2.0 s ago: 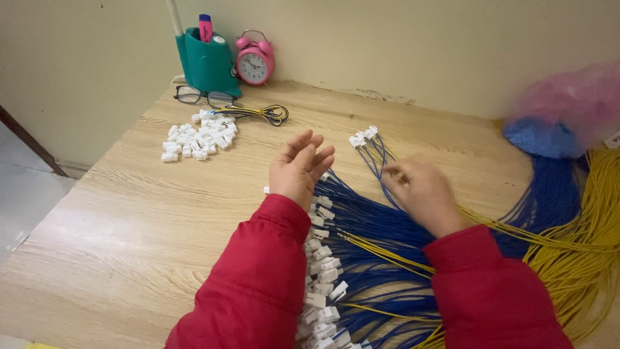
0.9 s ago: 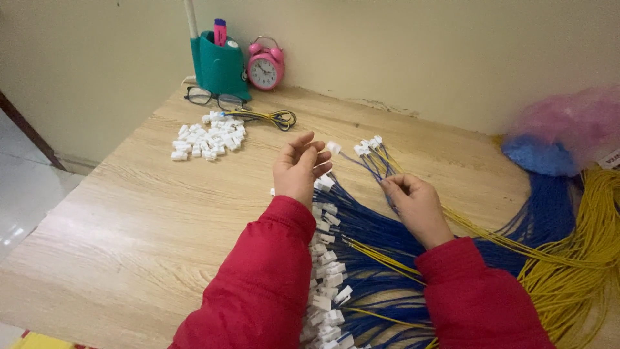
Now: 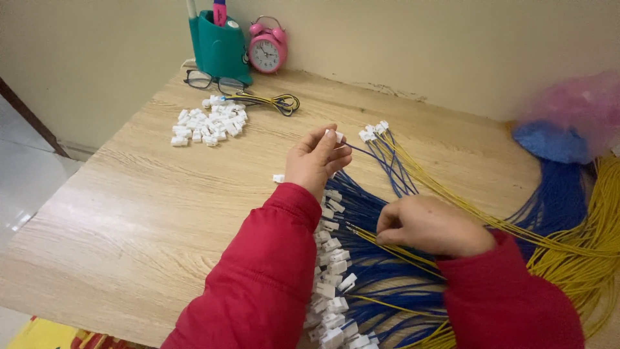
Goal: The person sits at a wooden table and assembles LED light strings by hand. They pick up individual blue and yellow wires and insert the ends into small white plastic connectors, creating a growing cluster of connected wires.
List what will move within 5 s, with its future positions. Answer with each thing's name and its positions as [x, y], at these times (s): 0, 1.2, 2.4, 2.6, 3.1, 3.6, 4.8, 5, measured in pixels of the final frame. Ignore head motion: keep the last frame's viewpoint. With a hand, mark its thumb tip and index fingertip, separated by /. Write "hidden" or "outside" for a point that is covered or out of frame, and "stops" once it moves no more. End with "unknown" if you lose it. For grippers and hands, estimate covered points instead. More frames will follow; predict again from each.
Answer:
blue wire with white connector: [376, 158] [393, 180] [394, 176] [394, 177] [394, 179] [396, 180] [422, 146] [427, 144]
yellow wire: [389, 242] [400, 168] [396, 169] [396, 170] [395, 171] [398, 174] [421, 166] [423, 172]
left hand: [332, 132]/[335, 127] [360, 150]/[363, 147] [357, 152]/[361, 150] [358, 152]/[362, 151] [361, 155]/[364, 152] [364, 157]/[367, 153] [342, 141]/[336, 135] [337, 138]/[332, 131]
right hand: [378, 238]/[384, 236] [407, 171]/[402, 175] [403, 176]/[404, 175] [403, 176]/[404, 174] [399, 178]/[402, 178] [398, 176]/[401, 178] [429, 175]/[435, 165] [433, 180]/[451, 165]

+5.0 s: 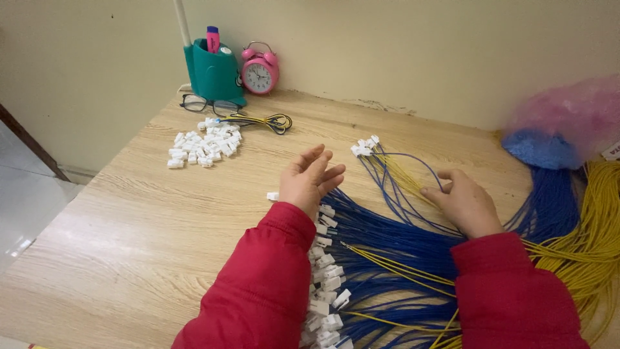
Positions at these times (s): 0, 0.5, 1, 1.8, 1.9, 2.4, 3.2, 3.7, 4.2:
blue wire with white connector: [414, 157] [411, 158] [400, 165] stops
yellow wire: [415, 183] [414, 178] [405, 175] hidden hidden hidden hidden hidden hidden
blue wire with white connector: hidden hidden hidden [364, 196] [365, 193] [372, 172] [363, 184] [358, 197] [358, 195]
left hand: [327, 155]/[323, 147] [318, 156]/[315, 145] [313, 156]/[309, 144] [314, 156]/[311, 145] stops
right hand: [425, 192]/[441, 175] [428, 171]/[426, 177] [413, 182]/[424, 167] [372, 197]/[371, 201] [372, 193]/[374, 203] [386, 178]/[388, 183] [368, 202]/[365, 195] [360, 203]/[359, 196] [361, 202]/[364, 200]

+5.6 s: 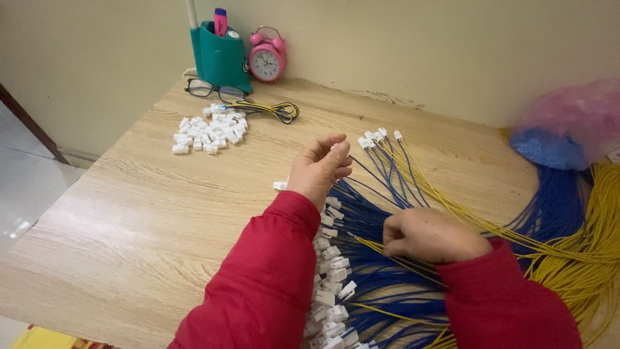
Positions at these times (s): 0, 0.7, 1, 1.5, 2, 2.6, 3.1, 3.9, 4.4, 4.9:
blue wire with white connector: [376, 177] [384, 185] [393, 183] [395, 187] [396, 189] [397, 192] [396, 195] [397, 197] [397, 196] [398, 203]
yellow wire: [387, 250] [394, 203] [404, 174] [399, 176] [396, 176] [396, 180] [394, 183] [392, 184] [390, 181] [387, 180]
left hand: [345, 146]/[342, 138] [345, 151]/[346, 137] [352, 160]/[353, 147] [360, 165]/[360, 153] [362, 166]/[363, 155] [364, 168]/[363, 156] [367, 172]/[367, 160] [368, 175]/[368, 161] [369, 173]/[369, 161] [373, 175]/[371, 162]
right hand: [381, 252]/[394, 248] [405, 207]/[396, 209] [411, 178]/[408, 183] [407, 178]/[403, 183] [406, 180]/[403, 190] [404, 180]/[403, 191] [403, 183]/[402, 193] [400, 183]/[396, 190] [398, 182]/[394, 189] [392, 182]/[390, 184]

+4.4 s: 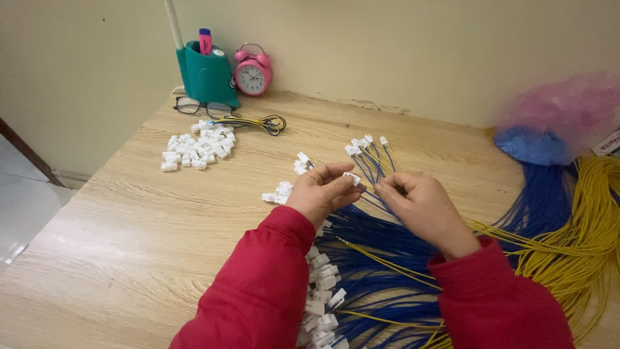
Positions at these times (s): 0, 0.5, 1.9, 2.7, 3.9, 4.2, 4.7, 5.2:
blue wire with white connector: [379, 201] [379, 207] [397, 164] stops
yellow wire: [374, 186] [370, 185] [427, 193] hidden hidden hidden hidden hidden
blue wire with white connector: hidden hidden hidden [355, 178] [395, 154] [374, 168] [370, 167] [365, 176]
left hand: [353, 180]/[353, 168] [358, 181]/[356, 168] [309, 158]/[306, 144] [302, 158]/[300, 143] [336, 156]/[327, 143] [326, 156]/[322, 146] [330, 164]/[329, 141] [326, 156]/[324, 148]
right hand: [381, 187]/[377, 194] [376, 187]/[374, 189] [422, 184]/[453, 165] [371, 190]/[373, 186] [410, 165]/[408, 173] [397, 168]/[392, 180] [398, 170]/[394, 184] [362, 257]/[373, 250]

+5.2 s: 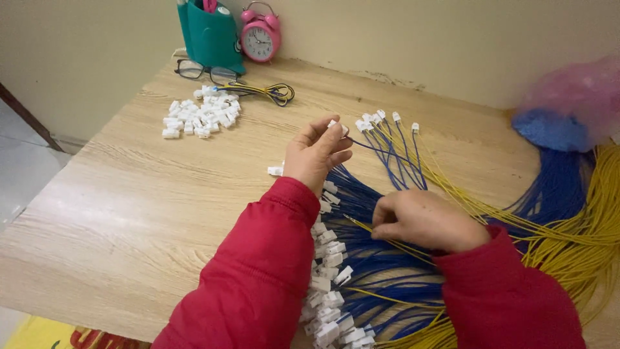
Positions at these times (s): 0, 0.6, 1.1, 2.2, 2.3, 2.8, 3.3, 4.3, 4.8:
blue wire with white connector: [380, 150] [384, 150] [385, 175] [386, 176] [387, 176] [386, 173] [385, 161] [386, 166] [388, 167]
yellow wire: [378, 233] [382, 189] [394, 158] [388, 159] [389, 158] [393, 155] [396, 151] [394, 155] [392, 157]
left hand: [340, 127]/[338, 119] [348, 130]/[345, 125] [373, 151]/[374, 143] [371, 152]/[373, 147] [370, 151]/[372, 146] [367, 147]/[370, 145] [350, 135]/[354, 130] [360, 138]/[362, 135] [363, 141]/[363, 137]
right hand: [371, 234]/[383, 228] [395, 192]/[390, 202] [401, 162]/[394, 168] [393, 161]/[396, 165] [394, 158]/[392, 164] [397, 158]/[397, 155] [406, 154]/[403, 156] [400, 160]/[399, 158] [397, 161]/[397, 158]

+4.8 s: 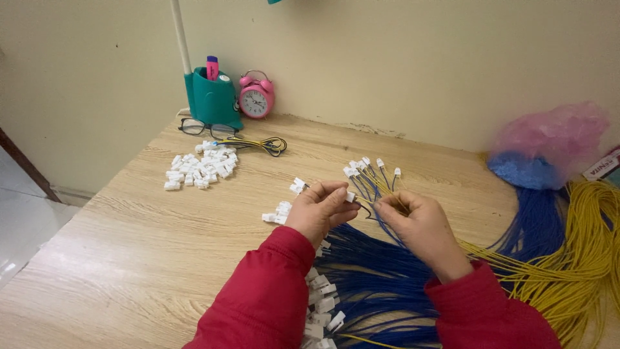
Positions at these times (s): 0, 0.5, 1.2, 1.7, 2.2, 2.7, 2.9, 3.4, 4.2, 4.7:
blue wire with white connector: [369, 213] [371, 214] [369, 214] [395, 197] [390, 194] [390, 194] [390, 194] [390, 194] hidden hidden
yellow wire: [373, 204] [372, 204] [369, 208] [407, 203] hidden hidden hidden hidden hidden hidden
blue wire with white connector: hidden hidden hidden hidden hidden [352, 232] [357, 228] [361, 207] [364, 204] [366, 205]
left hand: [345, 190]/[346, 186] [349, 195]/[349, 189] [351, 196]/[349, 189] [338, 186]/[331, 175] [311, 177]/[309, 166] [302, 178]/[301, 165] [303, 177]/[302, 164] [334, 189]/[332, 170] [334, 192]/[337, 179] [336, 195]/[340, 180]
right hand: [377, 207]/[377, 204] [376, 208]/[374, 205] [374, 206]/[369, 206] [407, 198]/[413, 201] [406, 195]/[406, 192] [355, 232]/[358, 233] [362, 224]/[363, 225] [373, 214]/[371, 216] [375, 199]/[372, 193] [378, 197]/[373, 201]

